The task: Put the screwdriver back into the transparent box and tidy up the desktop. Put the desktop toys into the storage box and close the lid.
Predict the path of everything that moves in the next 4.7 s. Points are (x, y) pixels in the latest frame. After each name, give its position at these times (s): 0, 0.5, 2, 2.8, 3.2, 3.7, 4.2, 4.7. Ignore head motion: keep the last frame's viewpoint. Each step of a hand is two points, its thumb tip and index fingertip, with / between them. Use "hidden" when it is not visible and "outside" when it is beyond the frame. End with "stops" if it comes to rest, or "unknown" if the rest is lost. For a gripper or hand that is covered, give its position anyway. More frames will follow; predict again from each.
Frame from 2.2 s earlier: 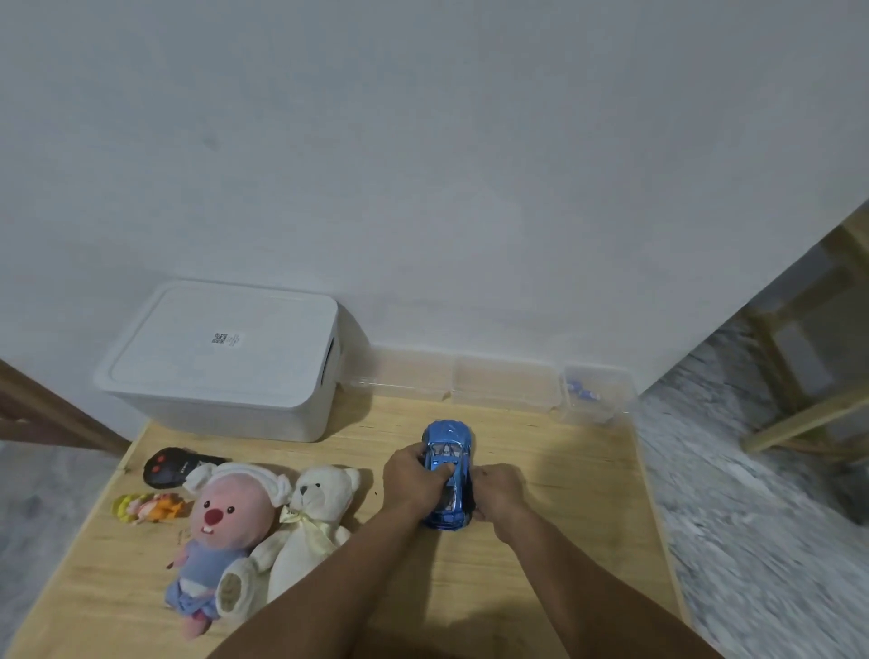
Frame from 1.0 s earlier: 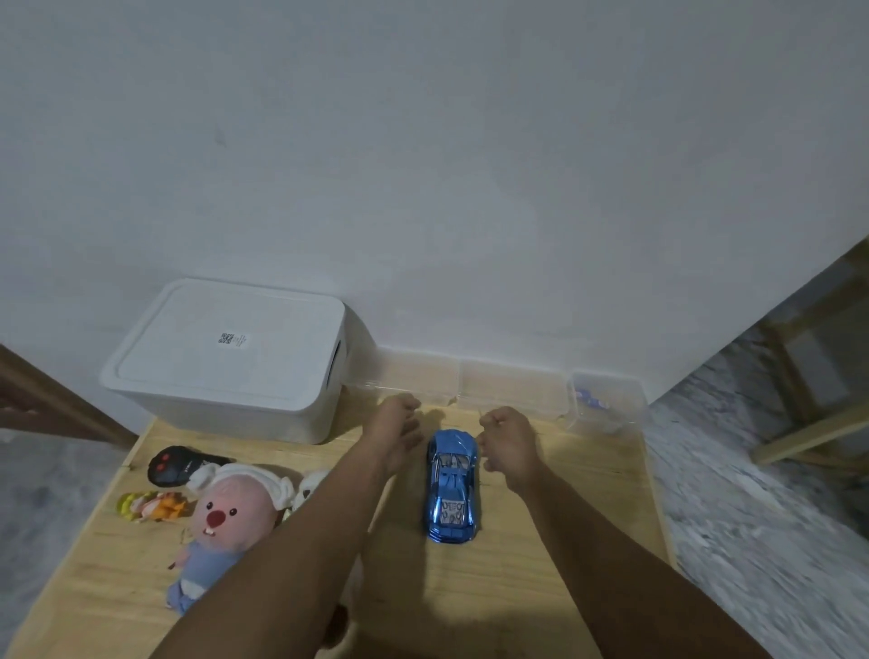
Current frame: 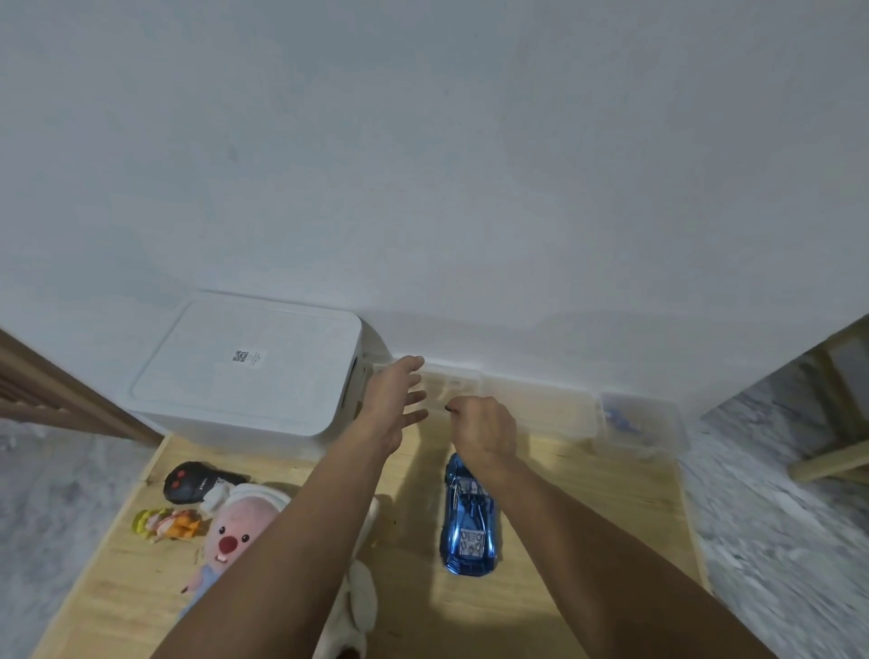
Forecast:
left hand: (418, 362)/(420, 363) (407, 403)/(395, 372) (488, 453)/(492, 398) (509, 443)/(486, 389) (508, 446)/(487, 390) (486, 432)/(467, 397) (358, 476)/(348, 464) (244, 555)/(234, 506)
right hand: (464, 407)/(450, 402) (474, 428)/(466, 410) (544, 460)/(551, 404) (598, 461)/(625, 411) (599, 477)/(626, 419) (586, 446)/(588, 404) (441, 461)/(428, 441) (297, 562)/(352, 514)

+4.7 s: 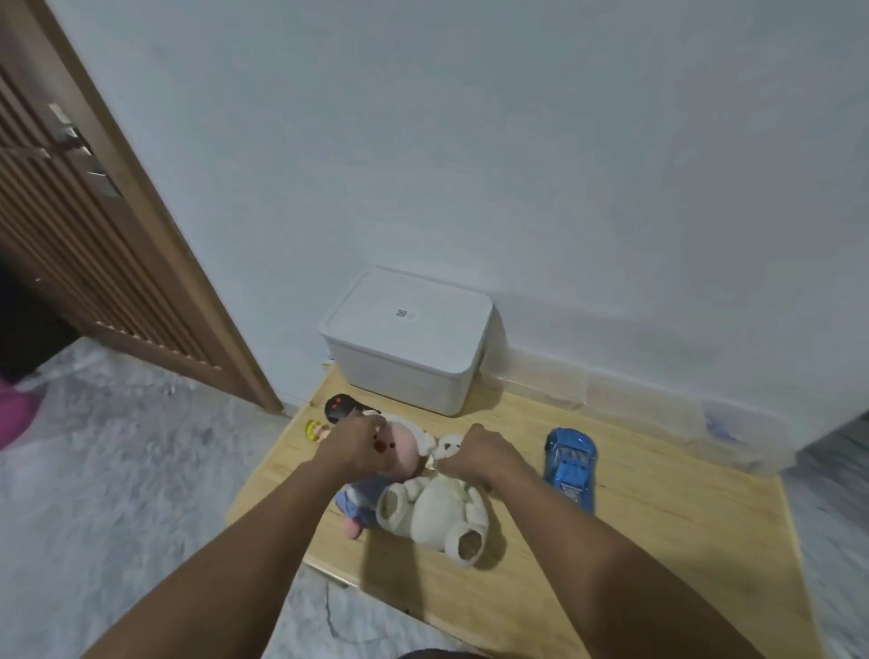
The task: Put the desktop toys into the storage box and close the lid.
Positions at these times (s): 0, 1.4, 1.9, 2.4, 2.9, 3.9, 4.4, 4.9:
white storage box lid: (406, 317) (405, 311) (408, 292) (538, 378) (704, 530) (723, 569) stops
left hand: (391, 457)/(382, 425) (355, 336)/(365, 347) (327, 290)/(322, 305) (455, 371)/(443, 372) (600, 515)/(600, 525) (615, 551)/(594, 542) (420, 450)/(421, 419) (418, 466)/(406, 428)
right hand: (434, 465)/(472, 448) (457, 339)/(469, 347) (472, 328)/(467, 321) (627, 445)/(613, 433) (852, 630)/(840, 630) (764, 580)/(776, 585) (540, 473)/(533, 472) (428, 467)/(462, 437)

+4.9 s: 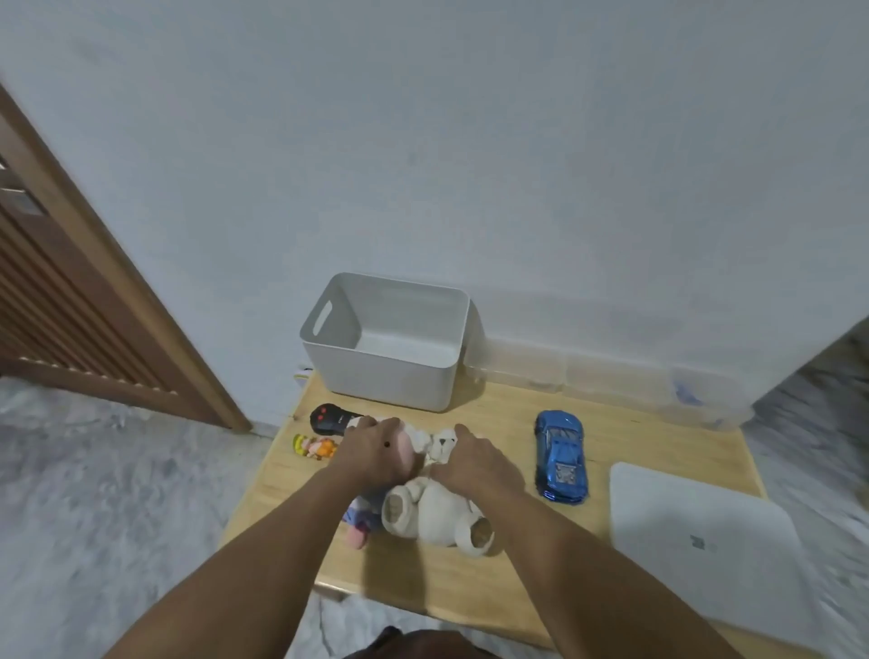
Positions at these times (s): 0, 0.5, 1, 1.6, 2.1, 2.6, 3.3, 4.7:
pink plush toy in blue outfit: (377, 478) (334, 422) (354, 285) (375, 340) (369, 337) (362, 331) stops
white teddy bear: (440, 499) (473, 432) (408, 289) (412, 350) (408, 348) (416, 341) stops
black remote control: (334, 420) (334, 420) (334, 420) (334, 420) (334, 420) (334, 420) (336, 420) (399, 306)
small yellow and orange doll: (315, 447) (315, 447) (315, 447) (315, 447) (315, 447) (315, 447) hidden (318, 312)
left hand: (419, 465)/(400, 429) (348, 428)/(358, 446) (364, 279)/(347, 239) (373, 324)/(366, 316) (362, 309)/(359, 291) (288, 377)/(283, 365) (312, 451)/(305, 424) (338, 317)/(314, 289)
right hand: (429, 465)/(456, 431) (440, 413)/(432, 379) (405, 278)/(423, 230) (408, 336)/(424, 309) (418, 321)/(421, 306) (334, 369)/(326, 374) (346, 426)/(354, 418) (406, 323)/(393, 298)

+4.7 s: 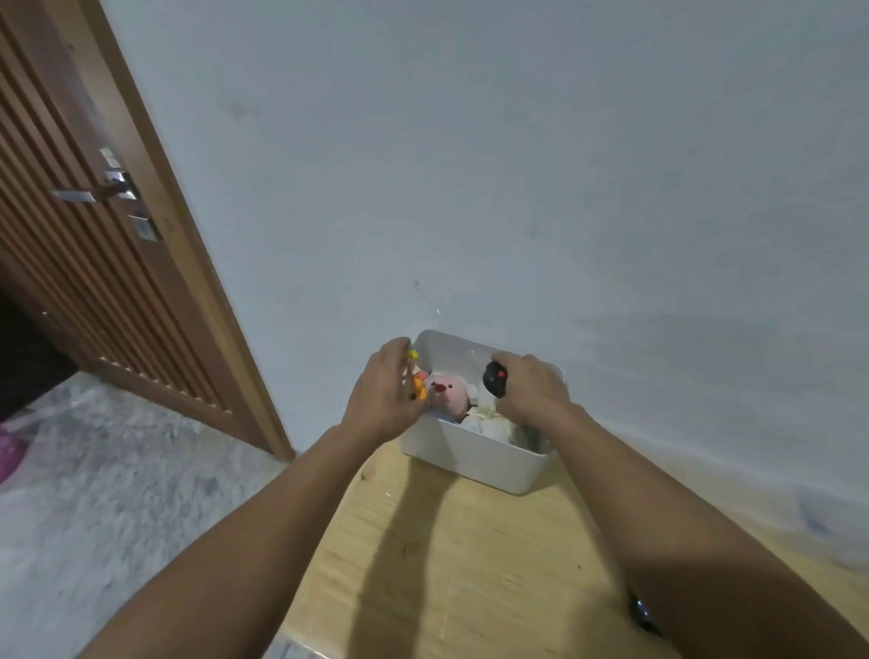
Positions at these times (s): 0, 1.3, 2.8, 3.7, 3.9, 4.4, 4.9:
white storage box lid: outside outside outside outside outside outside (868, 644)
black remote control: (497, 379) (495, 433) (503, 431) stops
small yellow and orange doll: (417, 378) (474, 398) stops
left hand: (437, 387)/(414, 353) (476, 412)/(479, 391) (461, 403)/(454, 397) (723, 523)/(694, 493) (792, 623)/(773, 612) outside (771, 588)/(778, 589)
right hand: (505, 399)/(491, 369) (510, 431)/(490, 421) (540, 424)/(513, 399) (811, 574)/(790, 559) outside outside outside

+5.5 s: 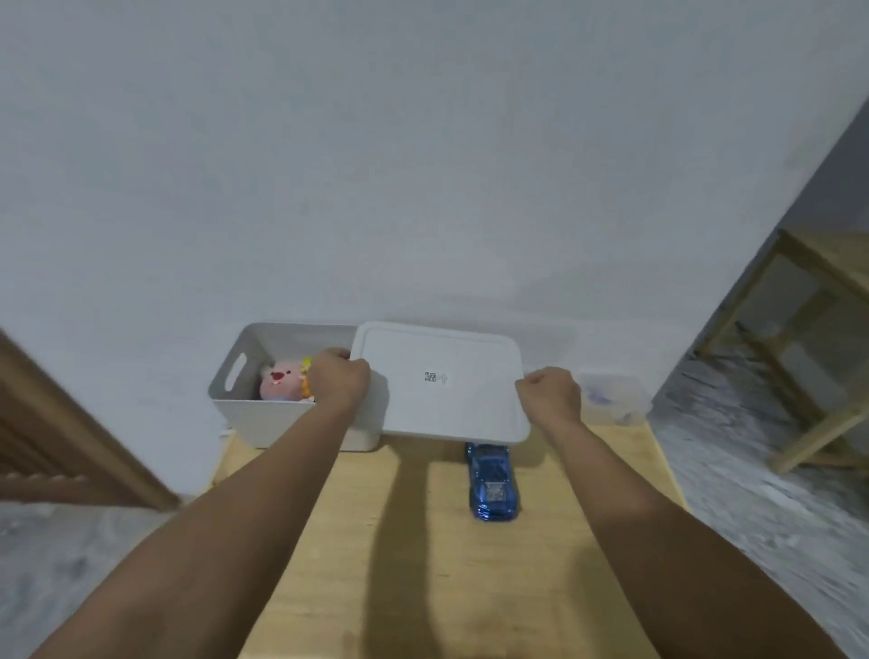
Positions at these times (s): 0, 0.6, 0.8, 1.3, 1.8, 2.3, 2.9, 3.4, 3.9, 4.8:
blue toy car: (492, 477) (492, 477) (492, 477) (492, 477) (492, 477) (492, 477) (492, 477) (482, 472) (446, 494) (432, 532)
white storage box lid: (437, 380) (291, 357) (289, 356) (297, 360) stops
left hand: (355, 370)/(364, 372) (212, 369)/(211, 361) (217, 370)/(210, 361) (270, 346)/(258, 322) (276, 350)/(264, 323) (279, 352)/(269, 323) (270, 359)/(266, 361) (378, 520)/(368, 471) (362, 564)/(349, 490) (356, 649)/(337, 574)
right hand: (527, 388)/(525, 396) (378, 373)/(376, 373) (372, 371)/(372, 366) (343, 354)/(363, 332) (326, 348)/(355, 326) (327, 349)/(359, 325) (366, 355)/(375, 339) (451, 473)/(490, 441) (424, 519)/(455, 470) (449, 579)/(481, 556)

